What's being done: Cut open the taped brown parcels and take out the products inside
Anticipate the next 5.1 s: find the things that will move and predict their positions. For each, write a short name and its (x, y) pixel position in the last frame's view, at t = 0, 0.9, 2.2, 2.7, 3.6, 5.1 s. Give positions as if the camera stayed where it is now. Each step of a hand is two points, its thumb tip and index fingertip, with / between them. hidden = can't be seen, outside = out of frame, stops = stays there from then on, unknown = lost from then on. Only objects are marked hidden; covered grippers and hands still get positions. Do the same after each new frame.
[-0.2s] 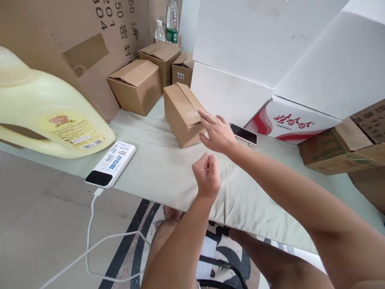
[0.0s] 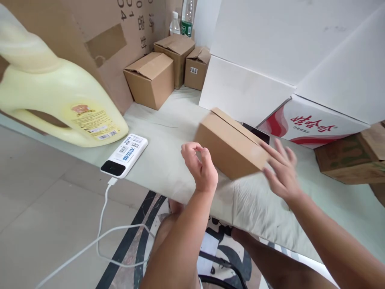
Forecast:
long brown cardboard parcel: (232, 146) (328, 185) (295, 188) stops
white utility knife: (283, 207) (283, 207) outside outside outside outside
left hand: (204, 148)/(203, 154) (262, 164)/(254, 145) (259, 172)/(258, 154) stops
right hand: (261, 169)/(251, 155) (331, 207)/(313, 188) outside/(382, 241) (378, 233)/(373, 233) (380, 233)/(381, 236) (374, 233)/(366, 229)

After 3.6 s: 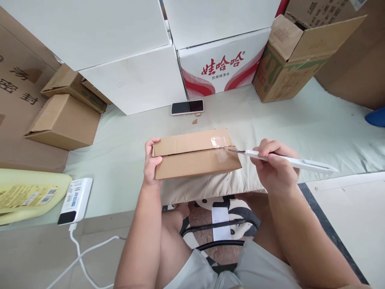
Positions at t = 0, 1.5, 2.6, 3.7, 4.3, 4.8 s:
long brown cardboard parcel: (196, 153) (196, 153) (196, 154) (199, 161) stops
white utility knife: (288, 161) (279, 162) (285, 162) (286, 166) (286, 165) (284, 164)
right hand: (260, 155)/(257, 159) (256, 157)/(249, 158) (250, 153)/(245, 155) (243, 155)/(250, 163) stops

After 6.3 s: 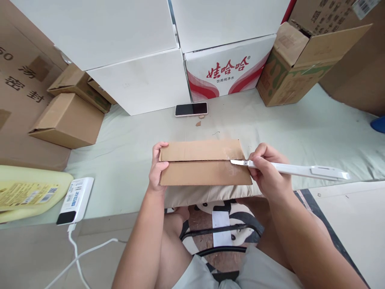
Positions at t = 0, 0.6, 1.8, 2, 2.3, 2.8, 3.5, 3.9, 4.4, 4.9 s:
white utility knife: (291, 169) (291, 169) (291, 173) (291, 174) (287, 168) (298, 167) (291, 167) (300, 167) (291, 168) (279, 159)
right hand: (249, 157)/(256, 165) (248, 157)/(255, 165) (247, 160)/(254, 168) (246, 160)/(253, 167) (245, 158)/(252, 166) (253, 155)/(262, 164) (249, 157)/(256, 165) (255, 156)/(261, 166) (247, 155)/(254, 165) (259, 144)/(262, 145)

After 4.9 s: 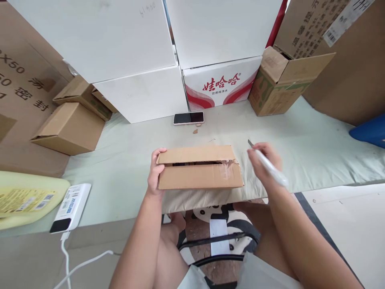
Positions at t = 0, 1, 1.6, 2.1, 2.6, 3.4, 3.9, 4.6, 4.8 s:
long brown cardboard parcel: (199, 167) (199, 174) (200, 173) (202, 174) (186, 182) (185, 185) (186, 184) (191, 187) (192, 189)
white utility knife: (268, 165) (223, 149) hidden hidden hidden hidden hidden hidden hidden
yellow product box: hidden (199, 171) (198, 173) (197, 174) (183, 177) (184, 170) (184, 171) (184, 173) (189, 172)
left hand: (163, 166)/(164, 153) (162, 158)/(168, 164) (154, 159)/(174, 171) (159, 163)/(170, 171) (140, 160)/(145, 163) (153, 160)/(151, 151) (149, 157)/(156, 152) (154, 155)/(159, 148) (155, 157)/(162, 151)
right hand: (250, 151)/(253, 152) (244, 181)/(222, 182) (238, 177)/(216, 179) (231, 178)/(222, 181) (225, 190)/(217, 192) (195, 180)/(187, 176) (179, 175)/(180, 176) (193, 190)/(183, 174) (203, 183)/(191, 176)

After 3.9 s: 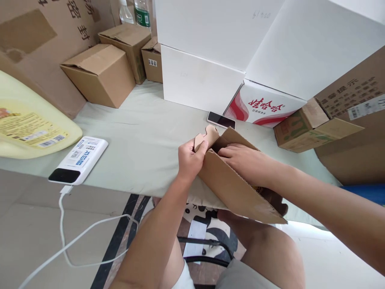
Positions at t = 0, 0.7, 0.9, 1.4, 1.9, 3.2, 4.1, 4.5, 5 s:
long brown cardboard parcel: (236, 180) (240, 184) (242, 186) (243, 187) (246, 181) (243, 174) (244, 176) (242, 178) (240, 172)
yellow product box: (240, 167) (252, 170) (244, 170) (233, 163) (239, 167) (243, 164) (234, 156) (232, 160) (247, 156)
left hand: (206, 141)/(208, 138) (211, 141)/(212, 136) (213, 144)/(215, 141) (214, 144)/(216, 142) (217, 146)/(217, 149) (211, 148)/(206, 153) (212, 151)/(206, 154) (211, 150)/(209, 154) (206, 138)/(205, 145)
right hand: (225, 169)/(221, 170) (262, 188)/(250, 171) (256, 185)/(249, 175) (246, 180)/(242, 180) (259, 217)/(249, 209) (262, 186)/(254, 181) (242, 173)/(246, 176) (237, 168)/(214, 150) (268, 158)/(242, 139)

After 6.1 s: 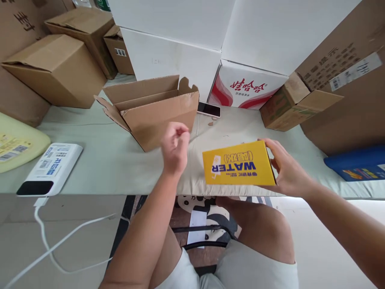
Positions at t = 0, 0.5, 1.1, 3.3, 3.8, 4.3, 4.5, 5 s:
yellow product box: (239, 164) (245, 186) (228, 127) (281, 115) (277, 111) (275, 110) (276, 109) (268, 113)
open carton with green print: (292, 104) (292, 104) (292, 104) (293, 86) (294, 82) stops
left hand: (185, 132)/(185, 132) (216, 169)/(223, 172) (222, 131)/(215, 121) (234, 167)/(220, 172) (237, 168)/(223, 172) (237, 168)/(224, 172) (238, 167)/(224, 171) (224, 170)/(208, 178)
right hand: (250, 179)/(252, 141) (269, 179)/(275, 144) (230, 142)/(232, 123) (292, 118)/(288, 123) (287, 112)/(283, 118) (286, 111)/(278, 118) (292, 117)/(277, 120) (233, 136)/(233, 127)

